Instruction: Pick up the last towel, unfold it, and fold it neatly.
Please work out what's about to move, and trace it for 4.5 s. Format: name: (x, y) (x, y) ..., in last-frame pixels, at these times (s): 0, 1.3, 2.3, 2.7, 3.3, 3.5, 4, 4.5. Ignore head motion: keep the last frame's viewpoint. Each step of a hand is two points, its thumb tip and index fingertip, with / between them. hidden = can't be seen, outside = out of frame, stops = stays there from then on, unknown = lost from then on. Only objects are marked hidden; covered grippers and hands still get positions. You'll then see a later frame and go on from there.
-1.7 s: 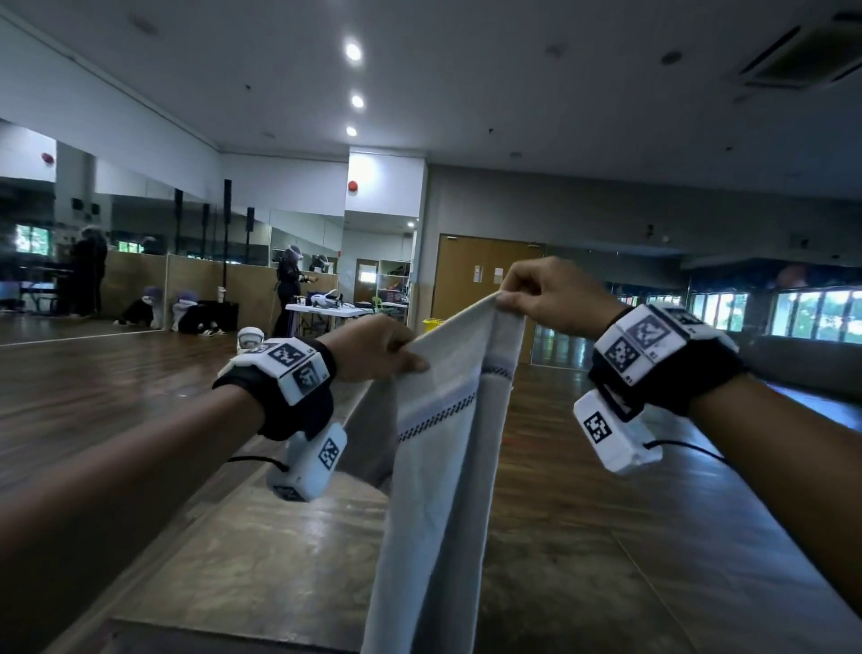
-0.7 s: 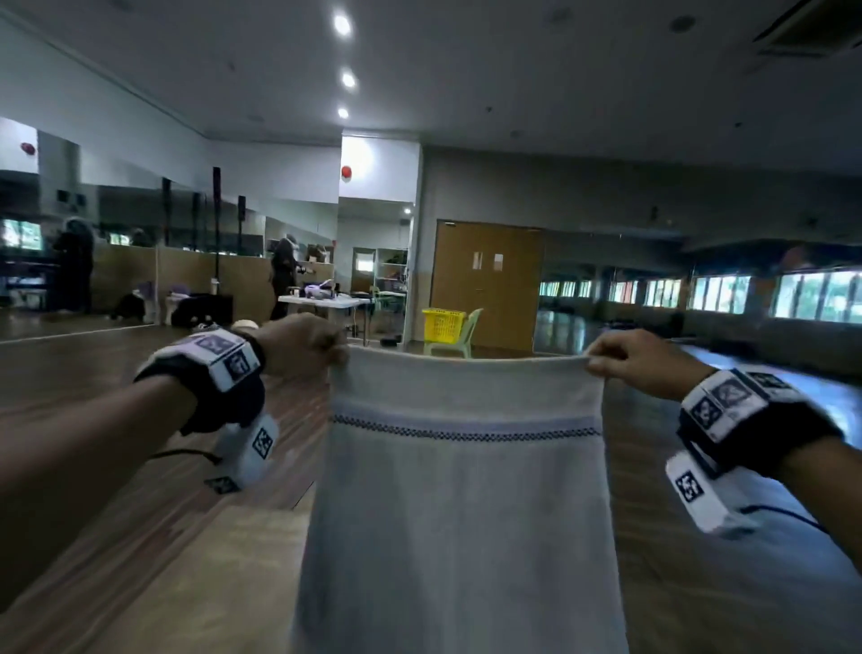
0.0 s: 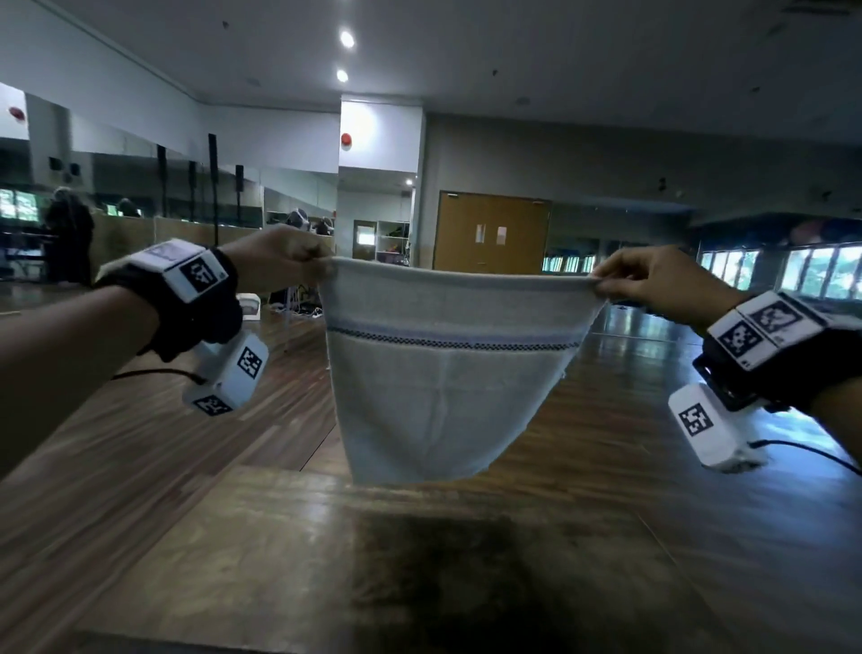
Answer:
white towel with checkered stripe: (447, 378) (419, 645) (424, 639) (423, 630) (426, 635) outside outside (443, 541)
left hand: (334, 271)/(329, 278) (315, 648)/(312, 651) (353, 553)/(349, 550) (342, 549)/(341, 546) (321, 555)/(324, 545) (316, 574)/(314, 573) (307, 587)/(321, 584) (345, 449)/(350, 443)
right hand: (597, 290)/(591, 285) outside (497, 563)/(494, 561) (501, 569)/(500, 568) (546, 592)/(552, 584) (564, 618)/(557, 602) outside/(587, 639) (566, 479)/(560, 466)

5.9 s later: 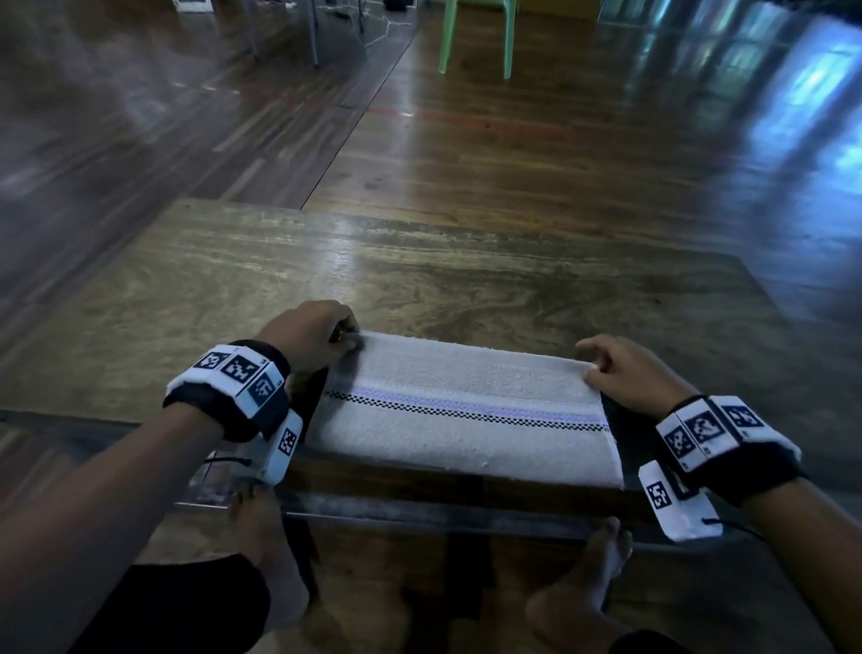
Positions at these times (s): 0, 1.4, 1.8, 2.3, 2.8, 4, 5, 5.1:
white towel with checkered stripe: (465, 409) (492, 380) (475, 378) (495, 375) (426, 363) (494, 379) (501, 383) (497, 385)
left hand: (352, 340)/(352, 336) (389, 401)/(392, 397) (361, 382)/(352, 375) (363, 392)/(338, 400) (330, 324)/(313, 315) (534, 457)/(537, 440) (470, 372)/(480, 333) (471, 374)/(477, 336)
right hand: (585, 371)/(576, 351) (593, 399)/(579, 417) (474, 313)/(469, 320) (401, 319)/(394, 310) (398, 262)/(405, 260) (563, 342)/(558, 340) (502, 490)/(494, 429) (511, 472)/(505, 423)

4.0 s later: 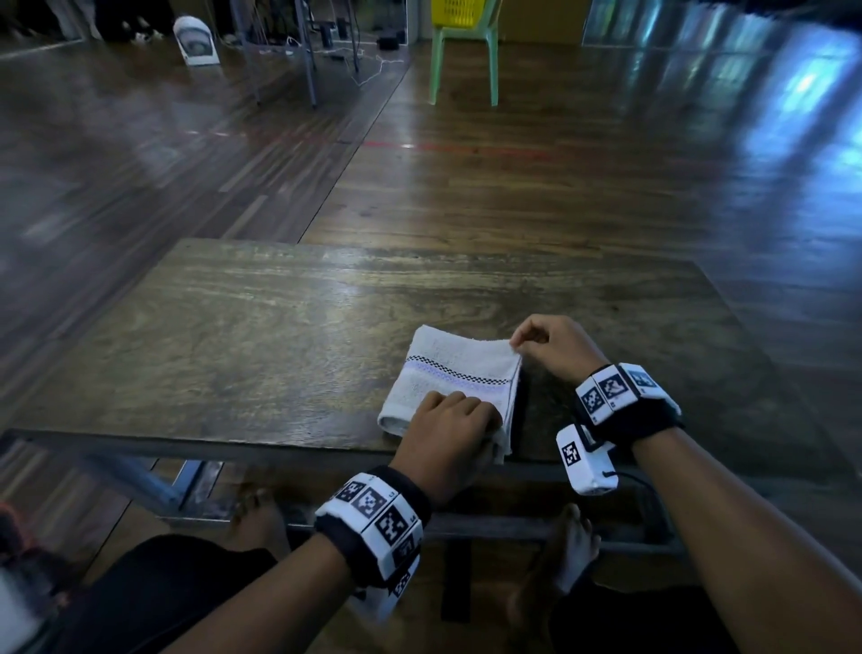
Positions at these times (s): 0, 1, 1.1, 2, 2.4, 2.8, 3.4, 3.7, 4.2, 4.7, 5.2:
white towel with checkered stripe: (454, 384) (458, 387) (455, 390) (461, 421) (467, 418) (467, 416) (468, 414) (472, 413) (469, 413) (472, 413) (452, 477)
left hand: (487, 452)/(489, 436) (434, 379)/(444, 345) (434, 381)/(441, 347) (422, 361)/(426, 363) (429, 357)/(431, 357) (428, 358)/(428, 358) (432, 362)/(439, 356) (464, 399)/(448, 363) (421, 379)/(413, 349) (425, 402)/(403, 407) (414, 450)/(393, 468)
right hand: (518, 348)/(513, 347) (453, 479)/(449, 428) (461, 463)/(461, 422) (506, 372)/(503, 374) (512, 366)/(510, 364) (510, 364)/(515, 361) (506, 359)/(509, 362) (484, 394)/(503, 365) (509, 384)/(518, 351) (527, 383)/(529, 407) (505, 458)/(504, 467)

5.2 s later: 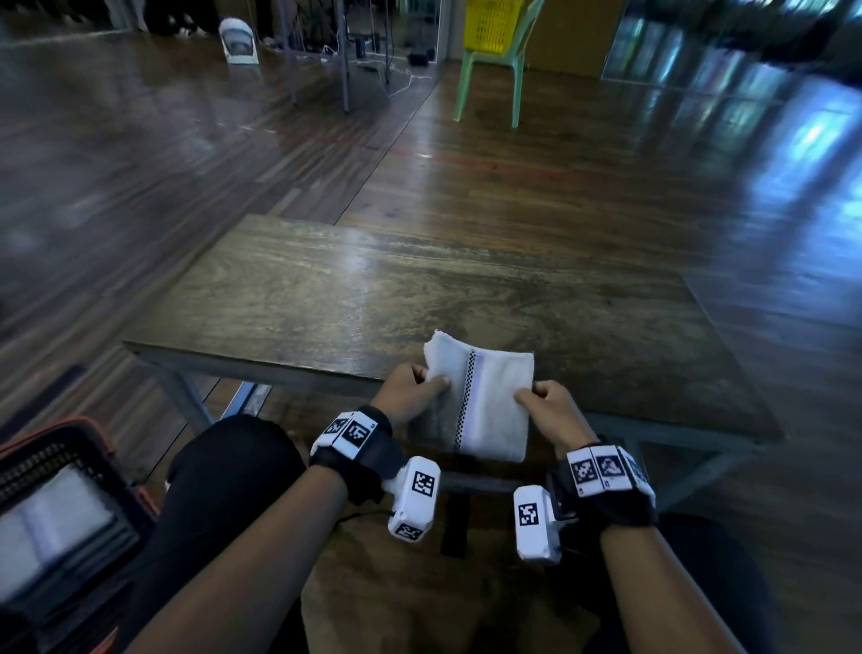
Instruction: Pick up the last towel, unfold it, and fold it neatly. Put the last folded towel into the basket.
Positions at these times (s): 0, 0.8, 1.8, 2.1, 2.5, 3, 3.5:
white towel with checkered stripe: (474, 399) (123, 237) (15, 566) (22, 517) (34, 520) (35, 519) (47, 522)
left hand: (448, 375)/(433, 384) outside/(18, 203) outside outside outside outside (14, 529)/outside
right hand: (515, 390)/(513, 399) (211, 202)/(206, 198) (53, 518)/(57, 531) (50, 478)/(54, 491) (59, 477)/(76, 484) (56, 480)/(69, 455) (48, 508)/(57, 469)

